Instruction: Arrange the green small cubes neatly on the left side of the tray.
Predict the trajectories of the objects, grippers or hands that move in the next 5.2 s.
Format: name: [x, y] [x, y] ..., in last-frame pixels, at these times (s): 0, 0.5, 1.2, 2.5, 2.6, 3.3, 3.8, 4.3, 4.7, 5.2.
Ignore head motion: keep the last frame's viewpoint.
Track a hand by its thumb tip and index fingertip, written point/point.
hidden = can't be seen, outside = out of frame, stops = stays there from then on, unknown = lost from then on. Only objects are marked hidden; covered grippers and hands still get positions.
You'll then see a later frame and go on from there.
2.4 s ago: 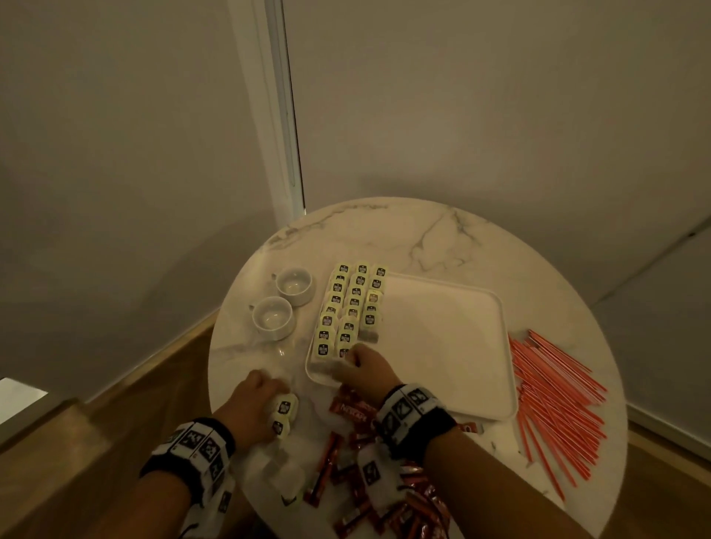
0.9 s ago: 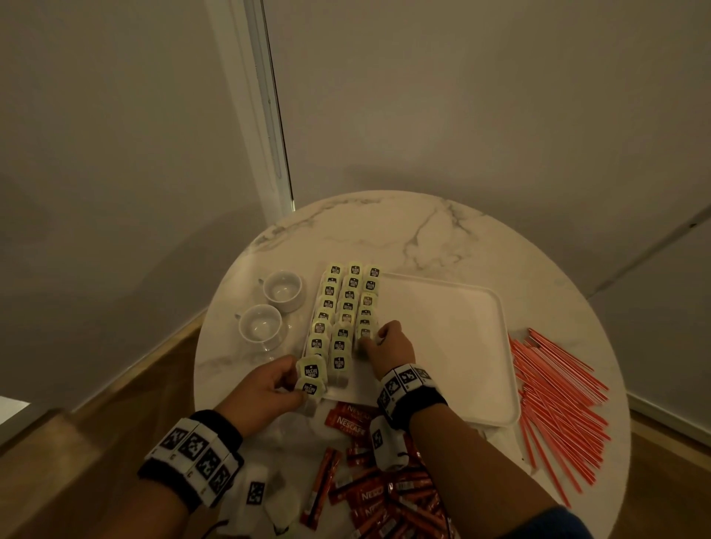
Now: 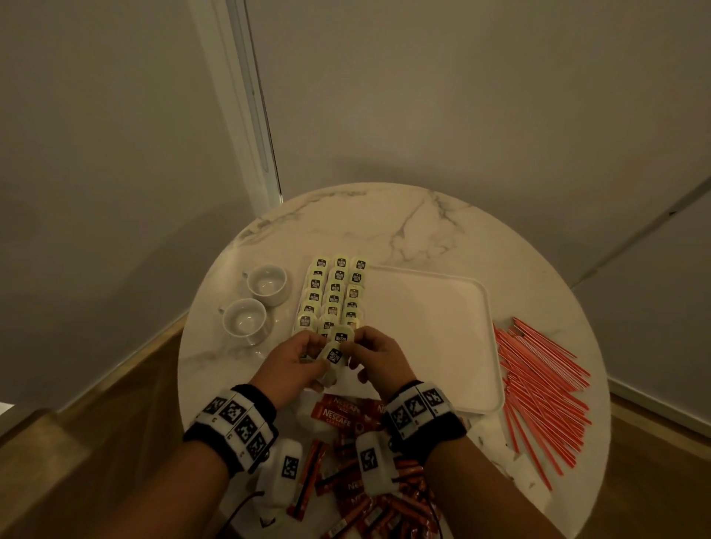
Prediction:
green small cube: [334, 356] [324, 374] [338, 367] [346, 363] stops
green small cube: [267, 503] [267, 503] [267, 503] [267, 503] [267, 503] [267, 503] [267, 503] [305, 440] [343, 375] [334, 357]
left hand: [324, 365]/[328, 349] [312, 384]/[317, 374] [328, 375]/[328, 369] [320, 393]/[334, 361] [320, 393]/[333, 362] [286, 397]/[281, 396] [249, 515]/[282, 457] [276, 437]/[286, 441] [313, 382]/[334, 385] [334, 376]/[339, 367]
right hand: [344, 345]/[347, 350] [353, 347]/[357, 355] [357, 349]/[361, 347] [358, 374]/[362, 367] [359, 372]/[362, 367] [345, 366]/[362, 363] [344, 359]/[354, 350] [318, 419]/[317, 398] [338, 381]/[335, 379] [349, 347]/[342, 327]

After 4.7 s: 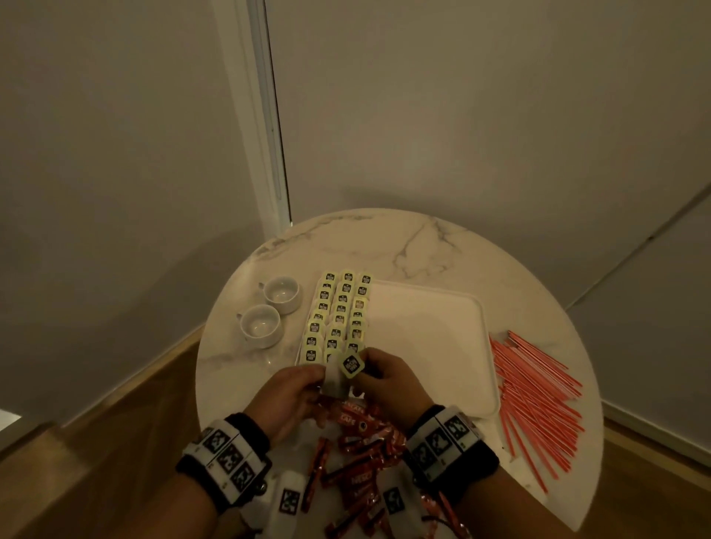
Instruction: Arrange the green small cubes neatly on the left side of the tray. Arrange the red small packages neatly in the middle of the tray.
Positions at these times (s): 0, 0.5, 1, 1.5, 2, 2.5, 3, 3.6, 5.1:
green small cube: [351, 366] [343, 349] [329, 377] [332, 369] stops
red Nescafe sachet: [317, 473] [317, 473] [317, 473] [317, 473] [317, 473] [317, 473] [318, 462] [404, 431] [387, 387]
left hand: [324, 373]/[342, 377] [342, 368]/[347, 360] [323, 382]/[334, 380] [312, 383]/[322, 374] [320, 399]/[331, 386] [324, 397]/[332, 384] [330, 461]/[322, 452] [405, 440]/[395, 461] [335, 404]/[345, 401]
right hand: [346, 371]/[343, 370] [357, 341]/[350, 325] [330, 369]/[327, 371] [335, 362]/[329, 359] [342, 356]/[336, 350] [348, 360]/[340, 354] [415, 428]/[409, 422] [399, 425]/[399, 429] [404, 383]/[399, 381]

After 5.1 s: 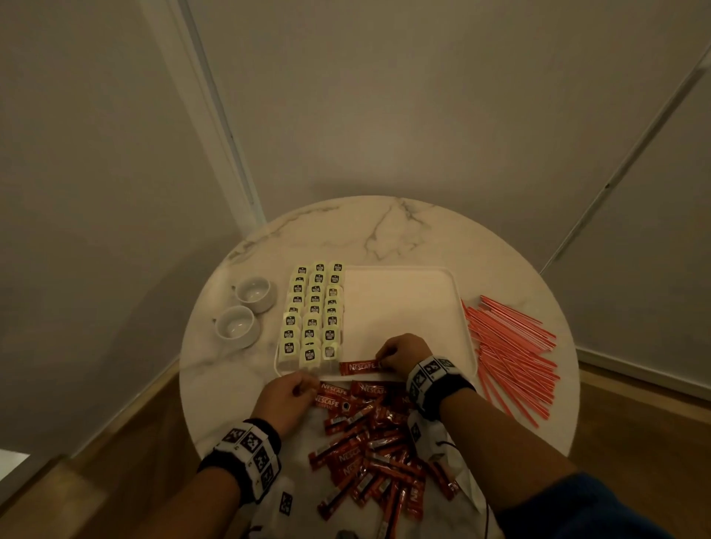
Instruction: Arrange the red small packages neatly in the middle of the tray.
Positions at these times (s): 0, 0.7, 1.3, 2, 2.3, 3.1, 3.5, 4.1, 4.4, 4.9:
red Nescafe sachet: hidden hidden hidden hidden hidden hidden [361, 375] [371, 343] [365, 353] [363, 360]
left hand: [314, 390]/[323, 385] [313, 368]/[320, 363] [310, 372]/[316, 373] [313, 373]/[318, 368] [331, 410]/[344, 390] [334, 417]/[334, 412] [364, 396]/[364, 382] [326, 359]/[333, 364] [354, 387]/[364, 366] [364, 400]/[373, 365]
right hand: [382, 361]/[378, 359] [362, 368]/[364, 366] [342, 345]/[339, 336] [346, 329]/[348, 333] [391, 349]/[392, 349] [363, 397]/[365, 398] [374, 387]/[368, 381] [386, 340]/[380, 337] [376, 347]/[372, 347] [365, 353]/[361, 355]

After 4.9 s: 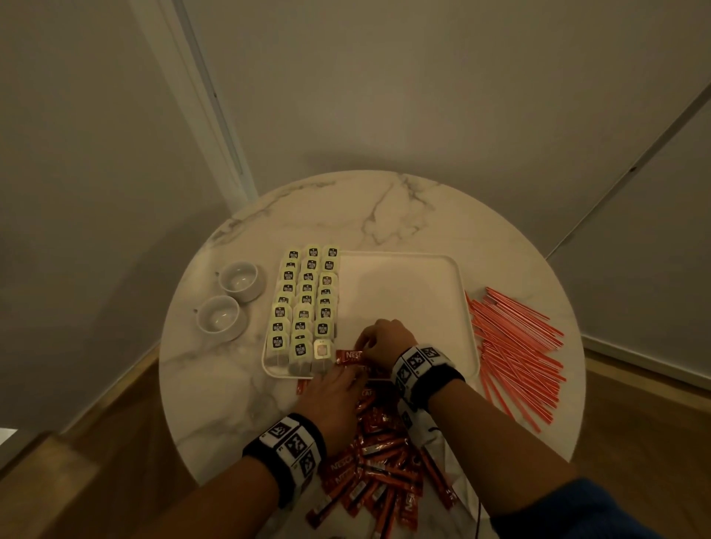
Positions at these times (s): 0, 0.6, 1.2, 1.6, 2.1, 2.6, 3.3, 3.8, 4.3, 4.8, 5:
red Nescafe sachet: hidden hidden hidden [380, 400] [373, 382] [364, 366] [361, 335] [357, 342] stops
red Nescafe sachet: hidden hidden hidden hidden [343, 362] [322, 347] hidden hidden hidden hidden [356, 350]
left hand: [358, 403]/[369, 363] [359, 405]/[370, 365] [362, 415]/[367, 402] [363, 410]/[366, 403] [373, 379]/[371, 375] [348, 365]/[352, 365] [340, 368]/[350, 372] [361, 390]/[376, 368] [361, 391]/[376, 368] [351, 361]/[353, 357] [358, 360]/[352, 347]
right hand: [361, 349]/[356, 351] [357, 353]/[355, 352] [388, 419]/[389, 401] [394, 414]/[394, 406] [382, 384]/[378, 384] [390, 372]/[376, 363] [371, 334]/[365, 330] [367, 341]/[357, 338] [368, 339]/[357, 339] [352, 327]/[364, 350] [350, 354]/[358, 369]

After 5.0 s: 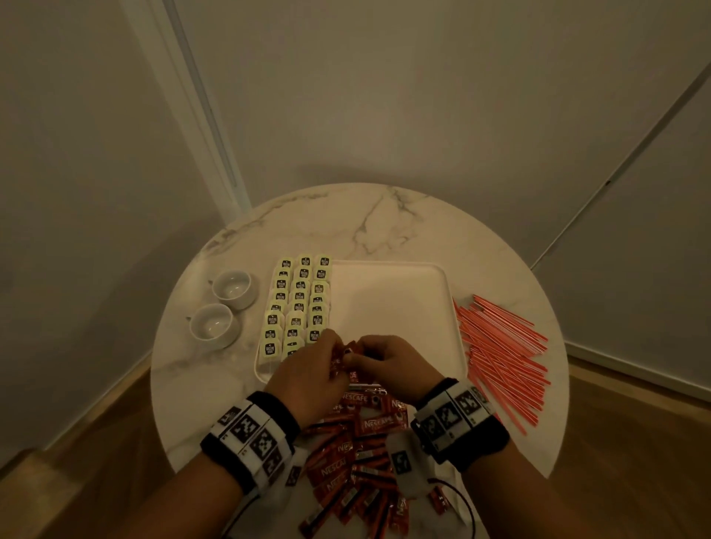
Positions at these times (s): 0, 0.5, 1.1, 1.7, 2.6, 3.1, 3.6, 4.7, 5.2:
red Nescafe sachet: [347, 353] [352, 357] [354, 355] [354, 336] stops
left hand: [348, 364]/[343, 351] [348, 369]/[354, 373] [348, 357]/[354, 354] [334, 330]/[346, 319] [352, 391]/[364, 368] [348, 396]/[361, 369] [352, 398]/[361, 384] [340, 389]/[347, 380] [376, 398]/[365, 371]
right hand: [341, 357]/[349, 372] [367, 339]/[363, 360] [381, 355]/[368, 350] [361, 334]/[357, 335] [352, 329]/[344, 328] [352, 331]/[345, 331] [366, 334]/[365, 331] [367, 435]/[374, 415] [362, 380]/[353, 370]

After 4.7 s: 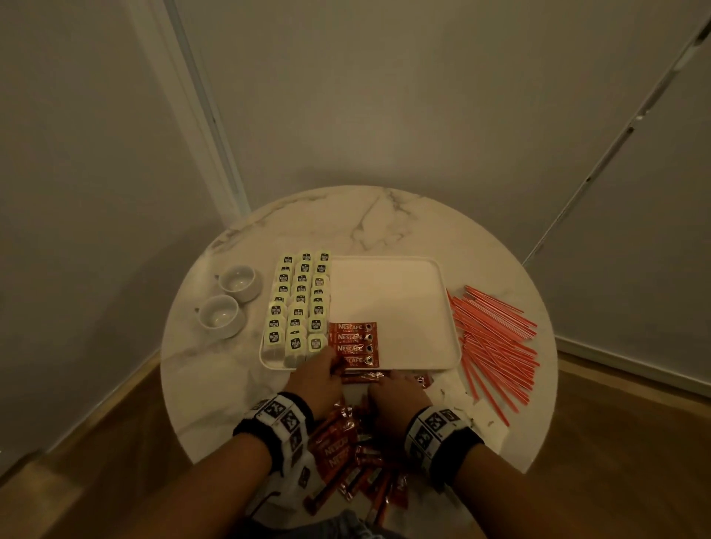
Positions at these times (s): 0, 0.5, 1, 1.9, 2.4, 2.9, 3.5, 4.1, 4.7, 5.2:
red Nescafe sachet: hidden [351, 354] [353, 345] [351, 309] [353, 300] [349, 317] [349, 318] [351, 311] stops
red Nescafe sachet: hidden hidden hidden [334, 299] [307, 291] [296, 306] [299, 305] [319, 293] [337, 291] [352, 302]
left hand: [341, 371]/[347, 362] [375, 373]/[364, 351] [371, 366]/[368, 368] [348, 306]/[346, 314] [321, 291]/[324, 303] [306, 312]/[314, 317] [302, 310]/[316, 313] [324, 293]/[330, 291] [325, 275]/[328, 282] [300, 308]/[309, 308]
right hand: [367, 414]/[373, 397] [362, 357]/[353, 350] [364, 345]/[367, 353] [350, 317]/[356, 302] [366, 297]/[361, 293] [356, 314]/[350, 311] [353, 314]/[348, 313] [339, 283]/[340, 292] [344, 289]/[342, 285] [363, 299]/[359, 298]

